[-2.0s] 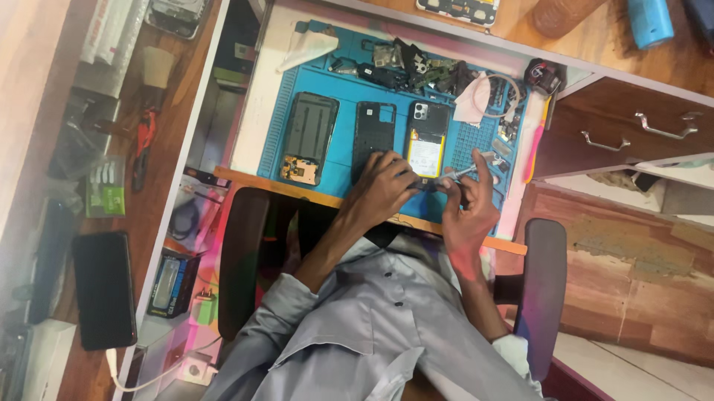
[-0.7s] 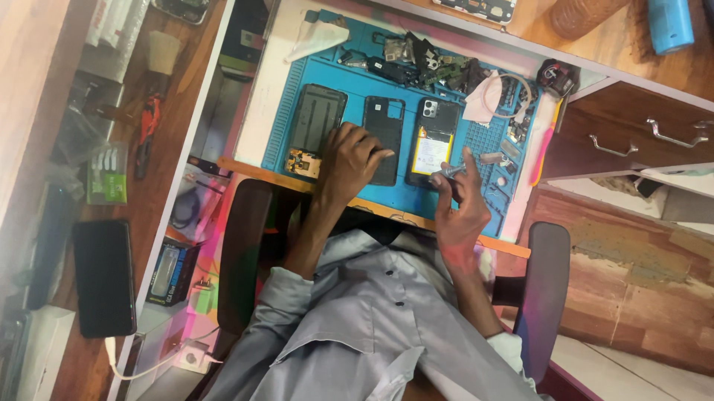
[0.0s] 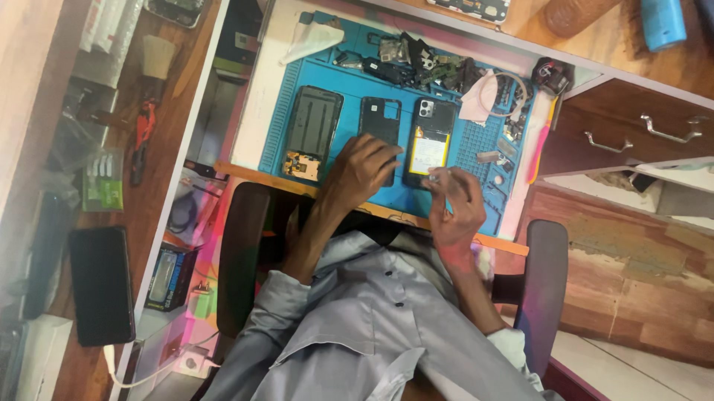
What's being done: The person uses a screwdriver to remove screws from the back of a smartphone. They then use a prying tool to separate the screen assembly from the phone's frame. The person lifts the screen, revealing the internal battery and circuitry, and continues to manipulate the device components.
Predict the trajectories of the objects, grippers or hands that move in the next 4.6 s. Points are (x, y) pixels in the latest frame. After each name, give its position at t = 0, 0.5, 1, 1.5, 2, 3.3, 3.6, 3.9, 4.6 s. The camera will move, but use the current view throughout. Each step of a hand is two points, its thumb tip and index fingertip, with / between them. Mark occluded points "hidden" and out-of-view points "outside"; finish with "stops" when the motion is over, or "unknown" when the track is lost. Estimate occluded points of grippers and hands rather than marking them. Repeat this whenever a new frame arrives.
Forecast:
silver precision screwdriver: (440, 175) (448, 172) (447, 176) (468, 170) (459, 169) (450, 174) (450, 175) (452, 175) (465, 174)
left hand: (397, 165)/(397, 151) (408, 187)/(405, 171) (422, 189)/(422, 178) (407, 166)/(407, 169) (390, 154)/(374, 147) (418, 181)/(413, 168) (429, 186)/(431, 175) (431, 186)/(430, 176) (427, 181)/(423, 177)
right hand: (436, 180)/(437, 168) (454, 189)/(449, 160) (455, 186)/(454, 162) (461, 174)/(501, 150) (454, 174)/(484, 144) (465, 194)/(459, 155) (462, 189)/(460, 158) (463, 191)/(464, 157) (462, 174)/(495, 153)

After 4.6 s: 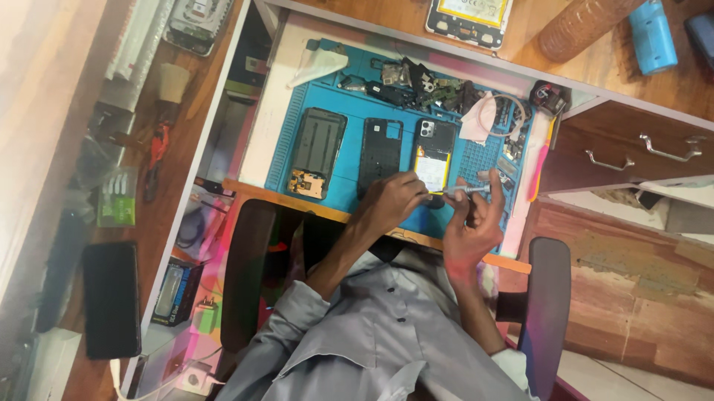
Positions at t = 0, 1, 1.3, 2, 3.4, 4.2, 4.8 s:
silver precision screwdriver: (464, 190) (467, 187) (466, 188) (466, 184) (462, 186) (413, 186) (411, 182)
left hand: (427, 197)/(423, 192) (423, 193)/(420, 190) (424, 197)/(424, 189) (419, 194)/(421, 193) (389, 172)/(387, 170) (382, 162)/(371, 156) (391, 192)/(396, 181)
right hand: (460, 191)/(493, 169) (461, 189)/(493, 166) (457, 189)/(489, 166) (448, 193)/(489, 165) (445, 190)/(490, 163) (408, 198)/(414, 183) (424, 198)/(408, 181)

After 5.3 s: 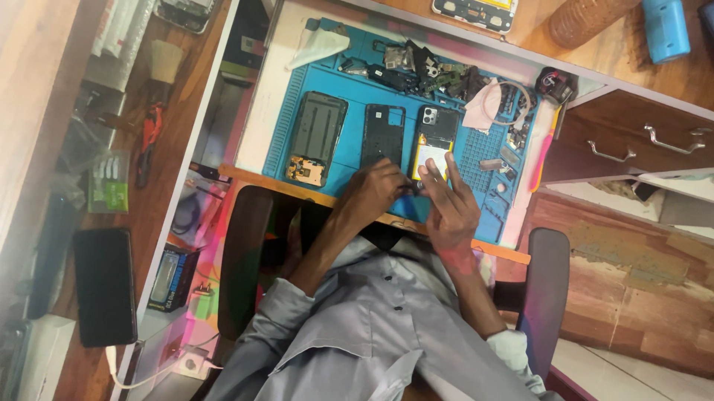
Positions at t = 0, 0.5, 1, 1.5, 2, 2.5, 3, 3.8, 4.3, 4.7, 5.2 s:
silver precision screwdriver: (422, 184) (425, 184) (438, 175) (440, 170) (446, 168) (455, 166) (456, 167) (426, 170) (423, 171) (423, 178) (424, 179)
left hand: (404, 191)/(407, 186) (411, 190)/(406, 184) (409, 187)/(405, 181) (405, 194)/(404, 183) (406, 189)/(404, 182) (407, 188)/(402, 181) (406, 185)/(404, 182) (388, 151)/(385, 145) (380, 146)/(380, 142) (394, 169)/(401, 160) (411, 187)/(408, 179)
right hand: (441, 192)/(424, 169) (447, 196)/(429, 167) (434, 180)/(459, 150) (431, 174)/(459, 142) (439, 171)/(468, 140) (446, 168)/(478, 140) (446, 169)/(476, 140) (424, 174)/(431, 154) (445, 189)/(425, 159) (425, 181)/(426, 163) (432, 186)/(433, 163)

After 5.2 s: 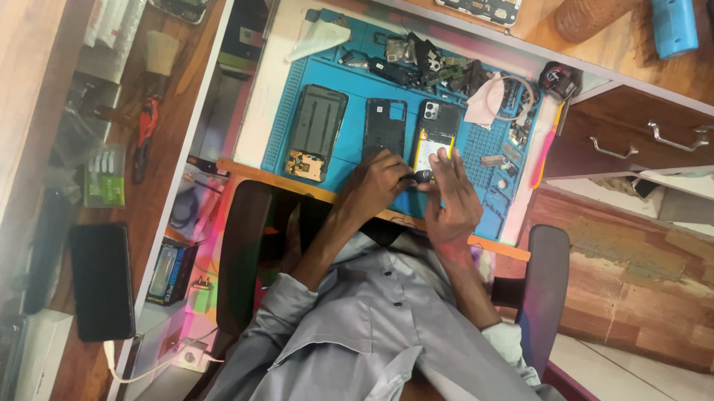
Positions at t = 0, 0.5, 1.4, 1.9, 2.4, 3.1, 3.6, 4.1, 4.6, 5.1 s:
black smartphone with exposed battery: (434, 144) (434, 144) (434, 144) (434, 144) (442, 148) (423, 158) (381, 127) (366, 125) (361, 125) (356, 124)
silver precision screwdriver: (425, 175) (438, 167) (469, 174) hidden hidden (465, 169) stops
small metal prying blade: (492, 160) (492, 160) hidden hidden hidden hidden hidden (439, 177) (399, 181) (395, 180)
left hand: (412, 183)/(409, 175) (413, 183)/(407, 178) (380, 150)/(368, 148) (422, 191)/(420, 157) (416, 190)/(422, 138) (412, 162)/(418, 146) (373, 122)/(388, 127) (381, 132)/(372, 110) (382, 131)/(369, 101) (381, 132)/(367, 109)
right hand: (433, 181)/(435, 158) (436, 174)/(455, 147) (463, 170)/(478, 144) (460, 144)/(471, 134) (438, 152)/(459, 147) (469, 150)/(476, 136) (502, 160)/(493, 151) (444, 175)/(443, 157) (409, 184)/(408, 170) (407, 184)/(405, 170)

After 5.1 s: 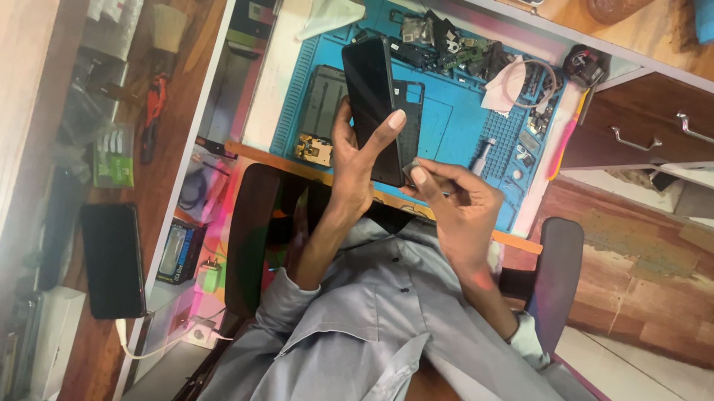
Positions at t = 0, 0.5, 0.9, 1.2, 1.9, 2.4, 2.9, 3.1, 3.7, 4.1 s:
black smartphone with exposed battery: (374, 110) (371, 112) (371, 111) (375, 113) (370, 111) (354, 113) (342, 128) (334, 122) (341, 122) (337, 132)
left hand: (397, 119)/(382, 94) (396, 119)/(380, 94) (397, 121)/(377, 94) (392, 123)/(377, 101) (388, 121)/(373, 95) (392, 125)/(351, 90) (379, 134)/(324, 107) (364, 127)/(328, 98) (377, 131)/(335, 100) (383, 135)/(332, 111)

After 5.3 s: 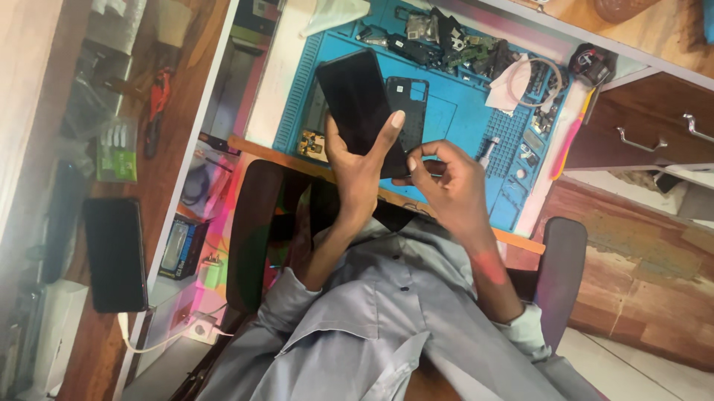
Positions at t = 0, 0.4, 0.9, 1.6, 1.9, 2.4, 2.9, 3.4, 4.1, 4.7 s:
black smartphone with exposed battery: (363, 114) (365, 114) (364, 114) (370, 117) (367, 115) (378, 122) (372, 123) (366, 121) (359, 119) (353, 117)
small metal prying blade: (409, 159) hidden hidden hidden hidden hidden hidden hidden hidden (457, 159)
SIM card tray: hidden hidden hidden hidden hidden hidden hidden (393, 165) (402, 154) (390, 150)
left hand: (398, 118)/(366, 91) (402, 118)/(370, 101) (369, 107)/(375, 121) (371, 122)/(381, 117) (392, 124)/(378, 92) (409, 127)/(386, 108) (400, 130)/(352, 107) (395, 126)/(347, 106) (387, 123)/(352, 108) (360, 115)/(364, 112)
right hand: (409, 162)/(409, 161) (408, 167)/(416, 160) (435, 157)/(429, 156) (388, 200)/(397, 181) (397, 184)/(405, 179) (406, 177)/(409, 175) (397, 170)/(397, 158) (402, 167)/(394, 156) (413, 156)/(410, 142) (451, 171)/(451, 132)

